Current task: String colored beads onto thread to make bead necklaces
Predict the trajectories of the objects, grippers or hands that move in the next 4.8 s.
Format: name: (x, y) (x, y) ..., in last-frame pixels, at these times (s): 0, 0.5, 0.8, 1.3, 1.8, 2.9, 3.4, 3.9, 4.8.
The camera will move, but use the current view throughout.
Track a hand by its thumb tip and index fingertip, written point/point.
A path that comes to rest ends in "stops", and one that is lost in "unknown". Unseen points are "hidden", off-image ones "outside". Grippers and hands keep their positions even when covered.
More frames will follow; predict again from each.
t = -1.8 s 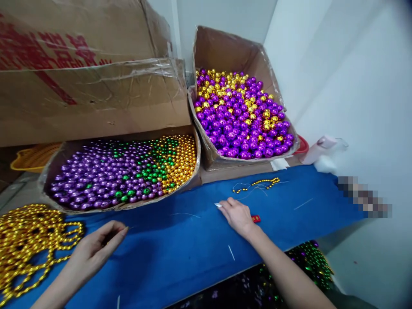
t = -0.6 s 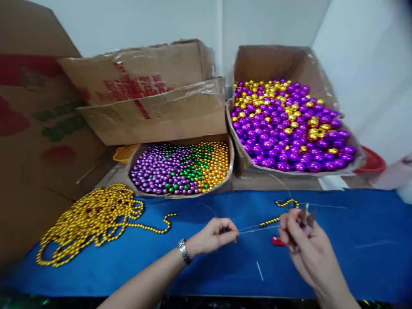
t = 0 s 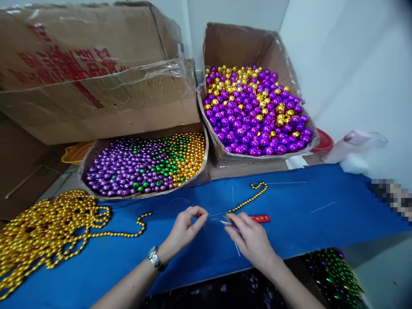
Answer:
pink thread snips: (230, 225) (233, 218) (229, 229) (263, 236) (286, 223) stops
short gold bead strand with thread: (253, 198) (257, 196) (255, 198) (257, 197) (255, 194) hidden hidden (232, 221) (244, 206)
long beading needle: hidden hidden hidden hidden (274, 242) hidden hidden hidden (177, 216)
left hand: (208, 215)/(208, 221) (210, 218)/(211, 222) (210, 214)/(210, 220) (216, 203)/(215, 204) (212, 201)/(212, 202) unknown
right hand: (229, 226)/(226, 215) (227, 221)/(226, 212) (229, 230)/(228, 229) (258, 244)/(259, 236) (291, 257)/(299, 264) unknown

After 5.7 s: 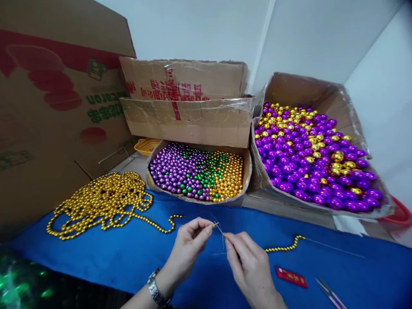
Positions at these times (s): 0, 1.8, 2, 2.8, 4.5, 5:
short gold bead strand with thread: (285, 249) hidden (303, 244) stops
long beading needle: (220, 229) hidden outside (239, 214) (293, 208) (307, 208)
small green bead: hidden hidden hidden (225, 192) (300, 221) (313, 223)
left hand: (214, 227)/(214, 231) (225, 200)/(227, 203) (204, 191)/(208, 191) (223, 190)/(226, 188) (288, 167)/(293, 167) (345, 168)/(348, 165)

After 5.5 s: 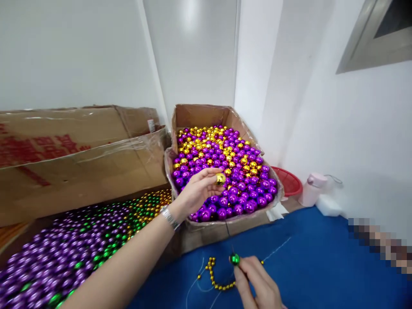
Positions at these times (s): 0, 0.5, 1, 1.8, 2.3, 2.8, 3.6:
long beading needle: (230, 240) (176, 282) (170, 294) (158, 290) (164, 284) (162, 286) (150, 293)
small green bead: (235, 259) (188, 302) (180, 306) outside outside outside outside
large gold bead: (221, 179) (144, 250) (137, 283) (163, 300) (169, 294) (166, 293) (155, 300)
left hand: (219, 177)/(224, 171) (138, 245)/(154, 237) (136, 291)/(145, 260) outside/(128, 277) (135, 261)/(139, 261) (141, 253)/(148, 247) (128, 284)/(127, 272)
right hand: (239, 269)/(230, 265) outside outside outside outside outside outside

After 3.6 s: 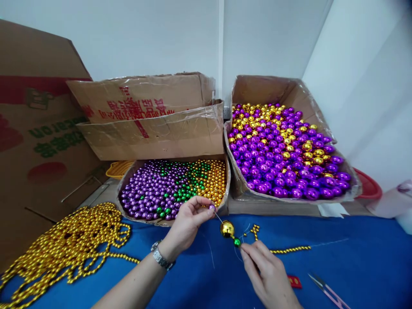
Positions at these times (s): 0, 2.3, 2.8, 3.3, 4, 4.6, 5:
long beading needle: (223, 223) hidden hidden (173, 271) (192, 265) (198, 267) (202, 267)
small green bead: (237, 243) hidden hidden hidden (247, 268) stops
small purple bead: (212, 208) hidden hidden outside (210, 296) (209, 294) (211, 292)
extra-large green bead: hidden hidden hidden (86, 268) (164, 256) (174, 264) (179, 261)

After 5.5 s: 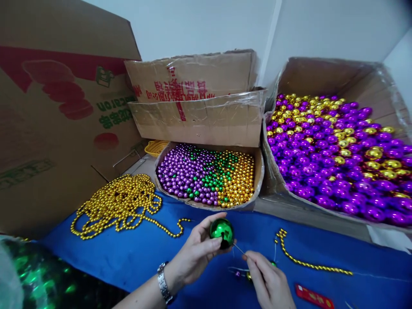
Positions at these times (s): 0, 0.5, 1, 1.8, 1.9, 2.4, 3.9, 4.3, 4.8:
short gold bead strand with thread: (306, 265) (306, 265) (306, 265) (306, 265) (306, 265) (306, 265) (306, 265) (306, 265) (320, 269)
long beading needle: (236, 246) (234, 234) (255, 225) (250, 223) (250, 223) (260, 242) (336, 171) outside hidden
large gold bead: (249, 276) (249, 276) (255, 274) (258, 276) (257, 276) (258, 275) hidden hidden hidden
small purple bead: (238, 275) (240, 273) (244, 271) (246, 271) (245, 271) (245, 271) hidden hidden hidden
extra-large green bead: (221, 234) (241, 243) (263, 236) (256, 232) (256, 232) (258, 233) (277, 245) (286, 238) (287, 224)
small gold bead: hidden hidden hidden (238, 201) (238, 202) (249, 218) (284, 251) (289, 239) (293, 220)
left hand: (222, 240)/(225, 215) (230, 239)/(232, 211) (241, 200)/(243, 201) (238, 201)/(237, 198) (238, 201)/(236, 198) (253, 218)/(251, 214) (293, 261)/(294, 244) (304, 257)/(301, 235) (303, 233)/(298, 216)
right hand: (251, 264)/(242, 259) (258, 260)/(248, 260) (279, 257)/(267, 252) (273, 259)/(264, 254) (274, 259)/(264, 254) (270, 253)/(264, 244) (353, 232)/(330, 214) outside unknown

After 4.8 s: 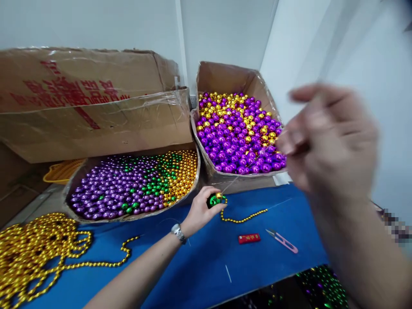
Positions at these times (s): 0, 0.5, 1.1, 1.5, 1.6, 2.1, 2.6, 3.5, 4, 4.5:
long beading needle: (312, 146) outside (271, 173) (254, 175) (254, 177) (217, 201) (210, 205) (201, 215) (205, 221) (200, 222)
extra-large green bead: (214, 201) (205, 212) (195, 223) stops
small gold bead: (219, 196) (205, 231) stops
large purple bead: hidden hidden hidden hidden (231, 160) (195, 183) (182, 195) (176, 205) (181, 210) (180, 212)
left hand: (224, 203)/(221, 191) (205, 233)/(214, 223) (236, 168)/(229, 166) (235, 170)/(234, 165) (236, 163)/(235, 159) (192, 179)/(198, 173) (178, 190)/(181, 185) (180, 207)/(179, 195) (188, 215)/(185, 200) (189, 217)/(184, 204)

